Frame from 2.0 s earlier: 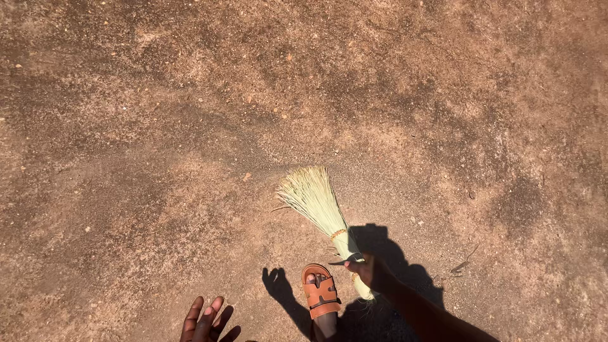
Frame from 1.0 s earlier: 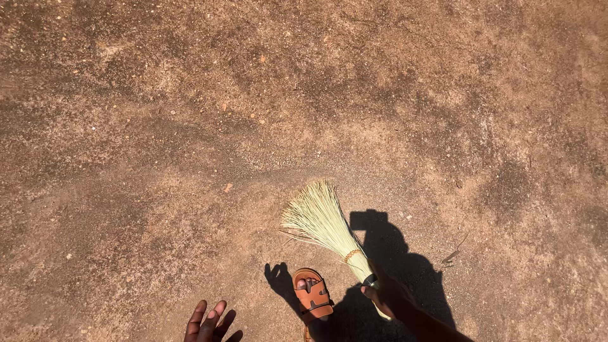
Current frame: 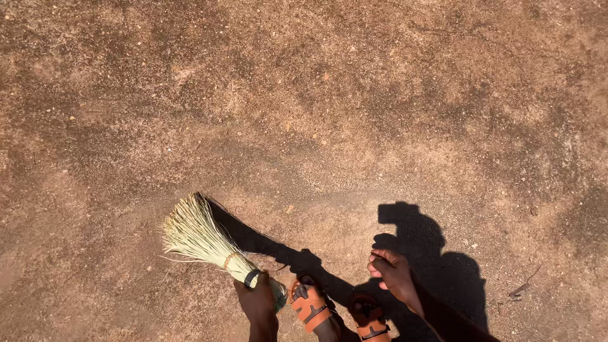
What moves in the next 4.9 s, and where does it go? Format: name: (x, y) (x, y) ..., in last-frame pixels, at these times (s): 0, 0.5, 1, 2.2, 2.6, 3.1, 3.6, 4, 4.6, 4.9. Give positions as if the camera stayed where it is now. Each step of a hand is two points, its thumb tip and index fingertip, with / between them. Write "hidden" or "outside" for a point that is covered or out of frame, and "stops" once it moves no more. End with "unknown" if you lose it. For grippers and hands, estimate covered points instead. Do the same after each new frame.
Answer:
pale straw hand broom: (222, 252) (330, 235) (265, 244) (393, 245) (266, 248) (360, 243) (346, 232) (353, 248) (357, 241) (325, 223)
left hand: (264, 272)/(246, 271) (343, 291)/(319, 273) (313, 265)/(277, 266) (408, 293)/(385, 264) (319, 281)/(282, 271) (406, 291)/(362, 271) (399, 328)/(364, 278) (317, 296)/(294, 277) (314, 271)/(295, 261) (307, 269)/(291, 257)
right hand: (368, 256)/(367, 255) (384, 267)/(381, 267) (397, 270)/(392, 270) (421, 273)/(416, 272) (412, 274)/(406, 275) (416, 274)/(412, 274) (360, 297)/(363, 289) (378, 298)/(388, 290) (376, 294)/(381, 288) (341, 262)/(352, 256)

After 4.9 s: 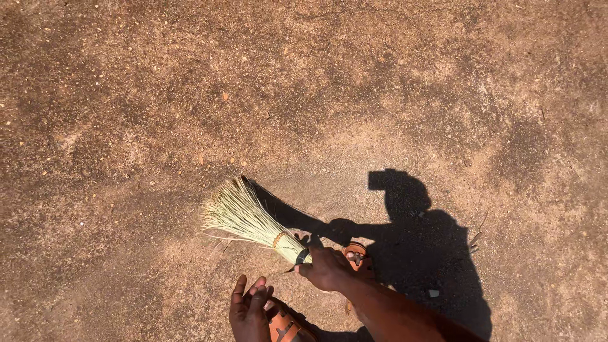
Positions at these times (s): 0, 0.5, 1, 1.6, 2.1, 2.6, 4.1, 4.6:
pale straw hand broom: (270, 235) (406, 211) (180, 322) (258, 206) (264, 213) (239, 217) (169, 238) (118, 242)
left hand: (261, 289)/(245, 279) (250, 288)/(234, 282) (237, 301)/(238, 299) (196, 304)/(184, 311) (197, 296)/(190, 297) (194, 289)/(190, 289) (213, 257)/(181, 253) (174, 270)/(134, 274)
right hand: (294, 271)/(307, 259) (405, 240)/(406, 246) (238, 341)/(239, 329) (281, 242)/(288, 218) (280, 259)/(287, 234) (282, 248)/(277, 217) (273, 239)/(286, 231) (267, 232)/(277, 224)

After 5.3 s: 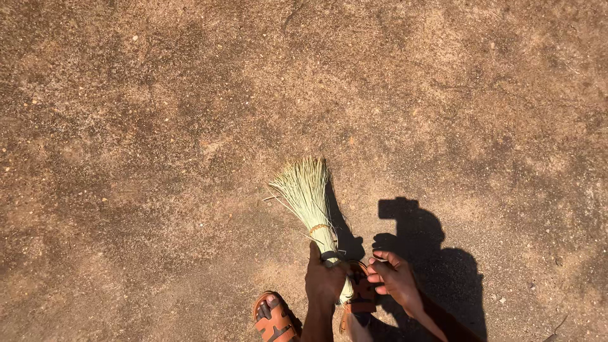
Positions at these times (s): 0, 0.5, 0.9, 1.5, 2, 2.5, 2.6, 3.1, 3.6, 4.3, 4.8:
pale straw hand broom: (317, 221) (209, 261) (298, 234) (291, 232) (369, 225) (334, 235) (303, 244) (383, 236) (394, 233) (51, 319) (202, 217)
left hand: (345, 267)/(313, 243) (257, 264)/(236, 267) (340, 271)/(302, 260) (320, 302)/(287, 286) (272, 264)/(256, 260) (274, 265)/(260, 260) (277, 261)/(263, 257) (262, 265)/(249, 259) (300, 260)/(286, 256) (108, 305)/(113, 304) (245, 236)/(231, 239)
right hand: (372, 263)/(376, 257) (367, 266)/(368, 265) (372, 268)/(373, 265) (310, 271)/(325, 261) (385, 254)/(394, 253) (347, 278)/(361, 262) (329, 283)/(341, 252) (401, 278)/(412, 264) (375, 261)/(381, 254) (288, 215)/(284, 216) (287, 203)/(287, 201)

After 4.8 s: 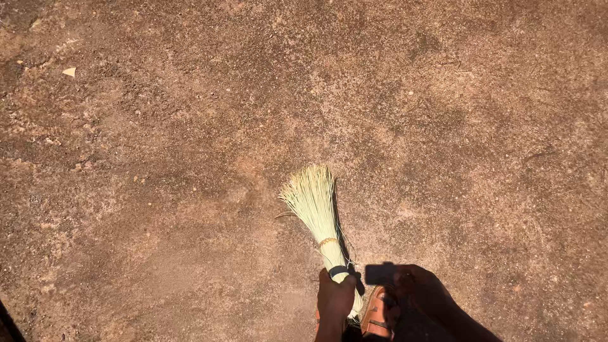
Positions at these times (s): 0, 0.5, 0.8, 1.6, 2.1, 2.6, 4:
pale straw hand broom: (325, 236) (226, 204) (306, 216) (212, 171) (373, 230) (281, 172) (428, 262)
left hand: (351, 278)/(333, 271) (261, 222)/(246, 219) (329, 257)/(306, 240) (231, 184)/(222, 189) (356, 279)/(347, 242) (309, 205)/(287, 193) (402, 312)/(399, 272)
right hand: (399, 276)/(396, 274) (405, 278)/(400, 282) (428, 290)/(426, 292) (384, 268)/(383, 265) (396, 271)/(394, 272) (389, 274)/(388, 273) (418, 317)/(414, 311)

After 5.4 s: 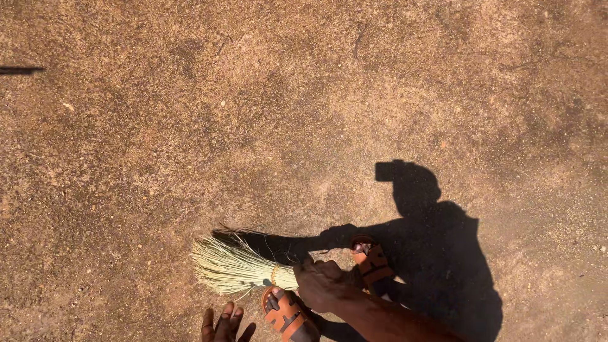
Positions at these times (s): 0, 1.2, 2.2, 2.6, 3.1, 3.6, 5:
pale straw hand broom: (265, 273) (289, 217) (326, 240) (448, 215) (201, 266) (323, 162) (295, 178)
left hand: (230, 313)/(210, 307) (222, 287)/(208, 277) (243, 273)/(232, 265) (231, 281)/(220, 275) (199, 305)/(190, 297) (219, 284)/(209, 281) (221, 266)/(209, 266)
right hand: (303, 290)/(305, 267) (322, 253)/(324, 228) (366, 277)/(364, 248) (445, 239)/(463, 231) (254, 278)/(254, 264) (327, 193)/(334, 197) (310, 222)/(324, 203)

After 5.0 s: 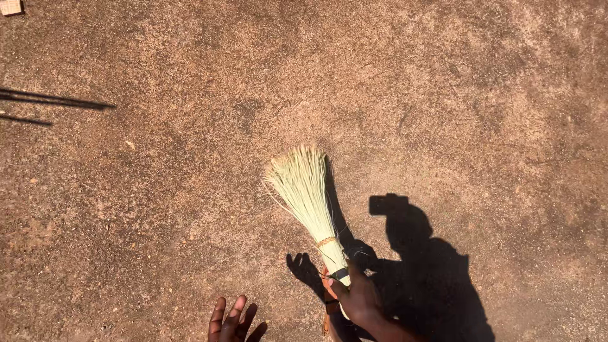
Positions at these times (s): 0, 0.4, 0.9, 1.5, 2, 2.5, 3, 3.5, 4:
pale straw hand broom: (322, 231) (247, 233) (383, 213) (276, 205) (435, 251) (249, 194) (329, 204) (254, 191) (326, 208)
left hand: (233, 312)/(219, 306) (226, 323)/(213, 312) (235, 300)/(220, 295) (234, 283)/(219, 278) (250, 265)/(236, 259) (295, 228)/(286, 228) (359, 237)/(345, 230) (289, 218)/(269, 218) (356, 245)/(326, 238)
right hand: (332, 282)/(347, 263) (282, 262)/(287, 250) (370, 253)/(381, 254) (299, 239)/(312, 221) (418, 252)/(423, 260) (342, 228)/(335, 222) (417, 240)/(410, 246) (403, 251)/(398, 258) (413, 277)/(406, 279)

